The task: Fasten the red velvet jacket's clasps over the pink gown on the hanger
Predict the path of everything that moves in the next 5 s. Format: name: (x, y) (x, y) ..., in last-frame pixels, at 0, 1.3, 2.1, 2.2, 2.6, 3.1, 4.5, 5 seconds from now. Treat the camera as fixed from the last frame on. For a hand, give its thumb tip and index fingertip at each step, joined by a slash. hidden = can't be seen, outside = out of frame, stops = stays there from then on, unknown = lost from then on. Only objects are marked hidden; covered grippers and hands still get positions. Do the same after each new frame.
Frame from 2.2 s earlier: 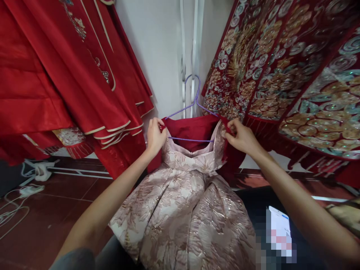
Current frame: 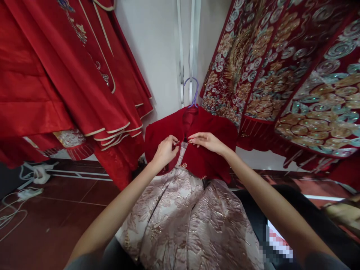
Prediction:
red velvet jacket: (195, 129) (194, 129) (194, 128) (194, 130) (194, 137) (193, 137) (193, 139) (193, 140)
left hand: (178, 147)/(179, 142) (189, 145)/(190, 144) (192, 145)/(193, 142) (190, 150)/(191, 140) (175, 172)/(176, 162) (192, 162)/(191, 151) (174, 157)/(172, 152) (175, 157)/(174, 152)
right hand: (192, 142)/(189, 139) (192, 142)/(191, 138) (196, 144)/(196, 134) (195, 150)/(197, 137) (196, 166)/(197, 156) (193, 167)/(195, 156) (178, 151)/(175, 149) (179, 153)/(177, 150)

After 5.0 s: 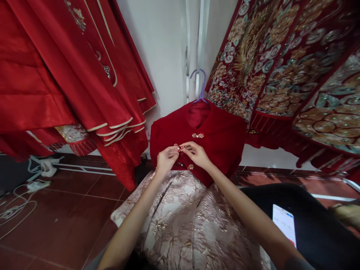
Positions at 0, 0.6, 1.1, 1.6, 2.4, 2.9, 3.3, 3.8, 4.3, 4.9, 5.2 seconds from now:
left hand: (179, 154)/(178, 148) (180, 151)/(180, 148) (179, 161)/(178, 158) (179, 166)/(180, 155) (178, 165)/(175, 160) (180, 170)/(177, 167) (182, 170)/(180, 167) (181, 169)/(180, 166) (179, 166)/(179, 164) (178, 170)/(178, 166) (181, 169)/(180, 168)
right hand: (183, 150)/(181, 147) (184, 149)/(180, 147) (193, 158)/(189, 157) (187, 173)/(190, 166) (190, 167)/(192, 165) (186, 168)/(183, 166) (186, 167)/(183, 165) (185, 165)/(182, 163) (186, 165)/(182, 163) (191, 164)/(189, 163) (189, 168)/(185, 165)

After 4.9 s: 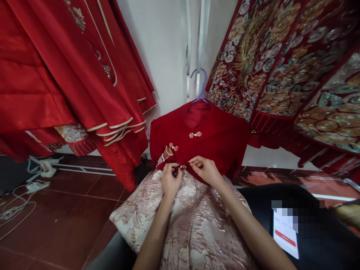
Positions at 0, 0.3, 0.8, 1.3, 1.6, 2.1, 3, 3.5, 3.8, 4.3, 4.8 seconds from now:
red velvet jacket: (198, 138) (198, 138) (198, 138) (198, 138) (199, 137) (199, 137) (204, 138) (203, 117) (201, 119) (242, 167) (242, 167)
pink brocade gown: (187, 218) (187, 218) (187, 218) (187, 218) (187, 218) (187, 218) (187, 218) (187, 218) (187, 218) (189, 200) (189, 202)
left hand: (179, 170)/(179, 167) (181, 169)/(181, 168) (183, 170)/(183, 170) (174, 150)/(174, 149) (174, 149)/(175, 148) (180, 146)/(184, 144) (200, 137)/(200, 137) (175, 118)/(165, 130) (168, 118)/(167, 123) (163, 119)/(160, 122) (162, 119)/(162, 118)
right hand: (192, 165)/(189, 163) (189, 168)/(186, 165) (187, 171)/(185, 169) (196, 175)/(198, 169) (196, 176)/(197, 170) (198, 178)/(198, 173) (206, 148)/(205, 138) (218, 130)/(227, 120) (233, 122)/(233, 116) unknown

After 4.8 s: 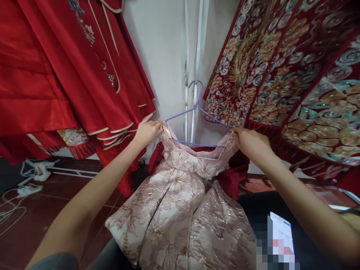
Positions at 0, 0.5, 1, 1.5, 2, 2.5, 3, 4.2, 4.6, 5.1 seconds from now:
pink brocade gown: (186, 206) (184, 210) (188, 210) (187, 213) (189, 212) (187, 210) (185, 207) stops
left hand: (162, 125)/(162, 124) (161, 151)/(157, 153) (202, 151)/(198, 151) (201, 153)/(196, 156) (202, 155)/(198, 157) (163, 132)/(166, 133) (142, 134)/(145, 134) (138, 135)/(144, 138) (164, 120)/(167, 122) (155, 139)/(156, 133)
right hand: (235, 134)/(234, 134) (241, 164)/(241, 167) (230, 156)/(228, 158) (264, 153)/(262, 155) (233, 126)/(228, 126) (227, 123)/(222, 122) (228, 122)/(224, 122) (227, 122)/(225, 122) (226, 123)/(224, 123) (227, 126)/(227, 121)

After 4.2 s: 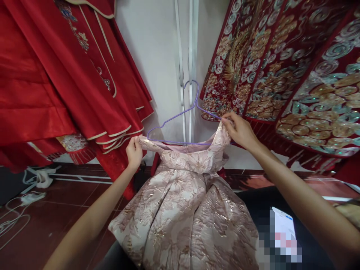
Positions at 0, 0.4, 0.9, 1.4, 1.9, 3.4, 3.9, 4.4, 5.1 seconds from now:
red velvet jacket: (156, 161) (156, 161) (156, 161) (156, 161) (150, 151) (186, 136) (189, 131) (191, 129) (193, 131)
left hand: (137, 138)/(142, 140) (161, 121)/(165, 123) (154, 140)/(155, 134) (150, 131)/(146, 130) (157, 130)/(153, 132) (125, 93)/(127, 100) (139, 123)/(138, 123) (149, 124)/(148, 123) (168, 130)/(167, 132)

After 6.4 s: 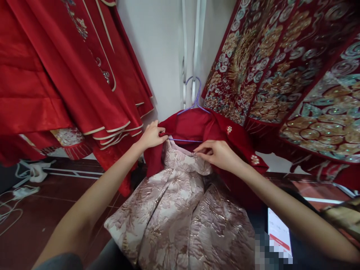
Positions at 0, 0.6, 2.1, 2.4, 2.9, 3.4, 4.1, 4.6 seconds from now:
left hand: (166, 136)/(162, 138) (157, 138)/(153, 138) (162, 127)/(156, 122) (156, 120)/(143, 121) (161, 126)/(154, 127) (189, 147)/(190, 141) stops
right hand: (199, 149)/(197, 149) (229, 138)/(227, 125) (240, 123)/(241, 120) (245, 113)/(250, 110) (223, 134)/(224, 129) (195, 154)/(194, 148) (194, 142)/(191, 140) (193, 141)/(191, 138)

